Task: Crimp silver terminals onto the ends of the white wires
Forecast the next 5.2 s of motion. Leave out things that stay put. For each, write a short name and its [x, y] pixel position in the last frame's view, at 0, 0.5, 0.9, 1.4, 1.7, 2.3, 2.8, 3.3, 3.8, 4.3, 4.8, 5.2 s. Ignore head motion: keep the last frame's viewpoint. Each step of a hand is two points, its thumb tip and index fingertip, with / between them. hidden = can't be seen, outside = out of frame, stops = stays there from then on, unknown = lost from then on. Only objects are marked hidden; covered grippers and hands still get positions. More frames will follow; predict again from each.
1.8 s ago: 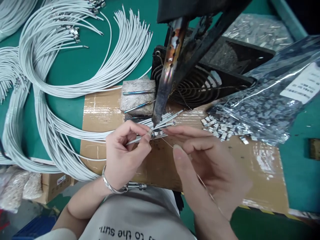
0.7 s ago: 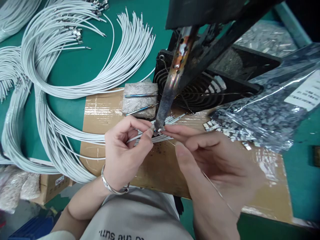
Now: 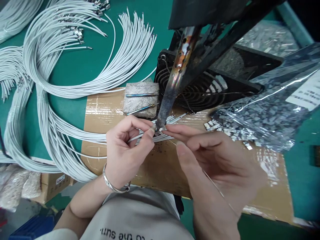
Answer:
thin solder wire: [207, 176] [205, 175] [204, 175] [204, 175] [205, 175] [204, 175] [204, 175] [203, 175] [202, 175] [202, 174] [201, 175] [200, 175]
right hand: [173, 145]/[183, 153] [173, 144]/[180, 152] [173, 144]/[180, 151] [172, 144]/[179, 150] [171, 143]/[178, 150] [170, 143]/[178, 150] [169, 143]/[178, 149] [169, 143]/[177, 148] [169, 143]/[177, 148] [168, 143]/[176, 147] [167, 144]/[172, 147] [166, 145]/[172, 149]

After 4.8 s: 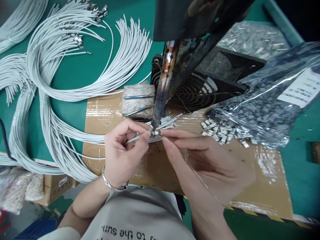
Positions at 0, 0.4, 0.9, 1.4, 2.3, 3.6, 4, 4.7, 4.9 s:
white wire: [132, 139] [133, 139] [133, 141] [133, 143] [137, 174] [154, 177] stops
white wire: hidden hidden hidden hidden hidden [140, 166] [140, 168] [137, 174] [137, 173]
small silver terminal: [157, 133] [156, 133] [156, 135] [157, 135] [168, 166] hidden hidden hidden hidden
small silver terminal: hidden hidden hidden hidden hidden [159, 164] [159, 168] [162, 181] [161, 179]
thin solder wire: [195, 171] [194, 172] [194, 173] [194, 173] hidden [200, 195] [205, 200] [216, 211] [215, 210]
left hand: [150, 132]/[149, 139] [150, 131]/[148, 138] [152, 133]/[149, 138] [151, 134]/[149, 140] [126, 152]/[129, 146] [158, 165]/[151, 168] [158, 167]/[152, 173] [158, 175]/[149, 182] [157, 174]/[148, 179]
right hand: [164, 143]/[168, 146] [163, 144]/[168, 147] [164, 144]/[168, 148] [166, 144]/[169, 149] [264, 150]/[225, 148] [161, 164]/[155, 162] [161, 168]/[157, 166] [158, 183]/[162, 186] [156, 179]/[161, 185]

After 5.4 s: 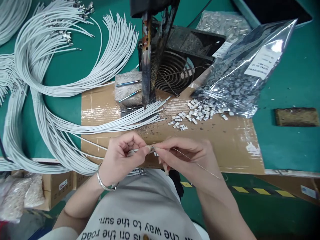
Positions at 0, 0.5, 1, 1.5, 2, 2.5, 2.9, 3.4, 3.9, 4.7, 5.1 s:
white wire: [134, 151] [145, 150] [135, 148] [133, 143] [133, 143] [137, 147] [135, 146] stops
small silver terminal: [154, 148] [159, 150] [153, 141] [161, 138] [155, 138] [156, 144] [162, 140] [155, 142] [158, 139] stops
thin solder wire: [196, 163] [202, 161] [186, 164] [197, 153] [193, 154] [195, 156] [198, 153] [191, 157] stops
left hand: [150, 147]/[143, 154] [147, 150]/[154, 154] [148, 139]/[146, 146] [149, 134]/[148, 140] [150, 136]/[148, 141] [150, 142]/[150, 145] [151, 140]/[147, 145] stops
right hand: [153, 149]/[154, 153] [155, 150]/[161, 153] [152, 142]/[150, 145] [161, 136]/[159, 135] [158, 138]/[155, 138] [157, 139]/[152, 140] [162, 136]/[159, 135] [157, 141]/[155, 140] [162, 139]/[158, 138] stops

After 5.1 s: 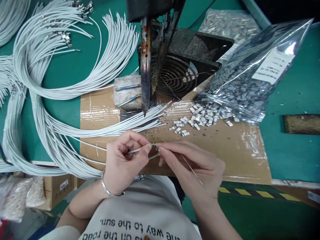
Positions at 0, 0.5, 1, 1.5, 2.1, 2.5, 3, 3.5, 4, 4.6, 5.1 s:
white wire: [134, 151] [133, 151] [135, 149] [135, 144] [128, 131] [127, 128] [126, 125] stops
small silver terminal: [157, 148] [164, 142] [156, 143] [159, 138] [150, 122] [149, 118] [149, 115] stops
thin solder wire: [192, 169] [200, 161] [196, 160] [182, 148] [182, 154] [184, 151] [186, 148] stops
left hand: [150, 147]/[148, 150] [149, 144]/[147, 149] [152, 147]/[150, 149] [152, 142]/[149, 143] [145, 126]/[140, 127] [144, 122]/[140, 124] stops
right hand: [161, 148]/[156, 147] [165, 141]/[166, 141] [158, 141]/[157, 142] [183, 134]/[163, 128] [159, 134]/[164, 137] [158, 133]/[164, 136] [160, 128]/[164, 132] [160, 128]/[165, 133] [161, 126]/[165, 132] [159, 128]/[163, 133] [157, 128]/[162, 131]

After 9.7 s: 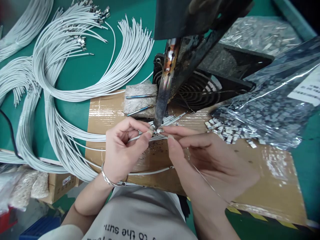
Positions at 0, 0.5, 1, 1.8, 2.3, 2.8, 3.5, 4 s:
white wire: [134, 138] [135, 138] [135, 139] [135, 138] [135, 138] [136, 152] [133, 171] [133, 171]
small silver terminal: [159, 131] [160, 131] [159, 132] [159, 132] [159, 132] [160, 143] [158, 158] [157, 158]
thin solder wire: [198, 171] [199, 171] [199, 172] [198, 172] [198, 172] [195, 172] [194, 188] [196, 189]
left hand: [154, 131]/[150, 136] [156, 132]/[151, 136] [154, 132]/[151, 137] [153, 131]/[151, 136] [153, 131]/[151, 137] [154, 144]/[150, 149] [154, 162]/[149, 166] [152, 163]/[149, 166]

